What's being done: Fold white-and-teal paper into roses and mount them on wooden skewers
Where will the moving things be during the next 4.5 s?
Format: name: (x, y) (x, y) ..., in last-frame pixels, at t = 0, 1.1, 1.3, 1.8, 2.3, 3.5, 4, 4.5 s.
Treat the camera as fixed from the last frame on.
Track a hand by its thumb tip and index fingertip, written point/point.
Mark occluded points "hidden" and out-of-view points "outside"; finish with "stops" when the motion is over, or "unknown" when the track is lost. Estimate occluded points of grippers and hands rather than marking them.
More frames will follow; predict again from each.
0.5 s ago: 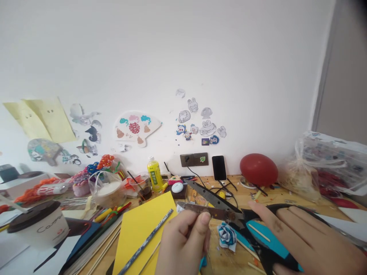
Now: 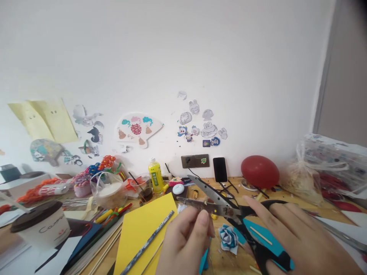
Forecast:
left hand: (213, 206)/(208, 237) (210, 207)/(212, 239) (212, 206)/(207, 237) (213, 205)/(205, 242) (208, 212)/(198, 246) unknown
right hand: (272, 236)/(249, 201) (269, 238)/(245, 200) (267, 238)/(243, 200) (268, 243)/(242, 205) (267, 238)/(242, 203) (267, 241)/(243, 204) unknown

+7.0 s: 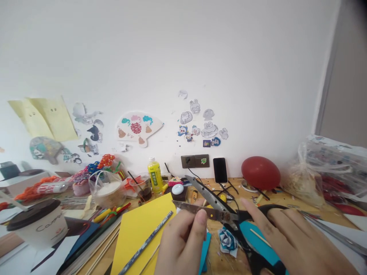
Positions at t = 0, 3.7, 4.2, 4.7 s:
left hand: (205, 210)/(201, 242) (202, 210)/(197, 244) (212, 216)/(210, 237) (207, 210)/(196, 252)
right hand: (265, 242)/(244, 203) (265, 245)/(241, 211) (267, 240)/(245, 200) (268, 251)/(247, 206)

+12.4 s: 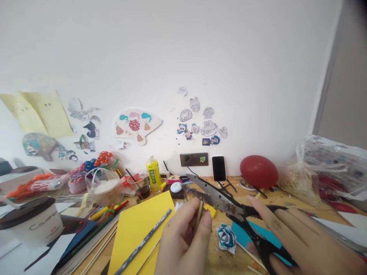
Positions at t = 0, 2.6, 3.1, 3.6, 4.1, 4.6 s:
short wooden skewer piece: (199, 213) hidden hidden hidden (207, 203) (206, 202)

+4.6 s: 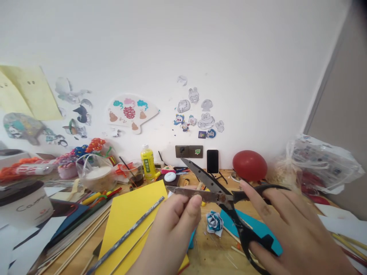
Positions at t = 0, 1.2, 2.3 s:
left hand: (201, 195)/(190, 224) (195, 196)/(181, 225) (198, 196)/(185, 228)
right hand: (256, 225)/(243, 187) (253, 228)/(241, 187) (264, 228)/(249, 195)

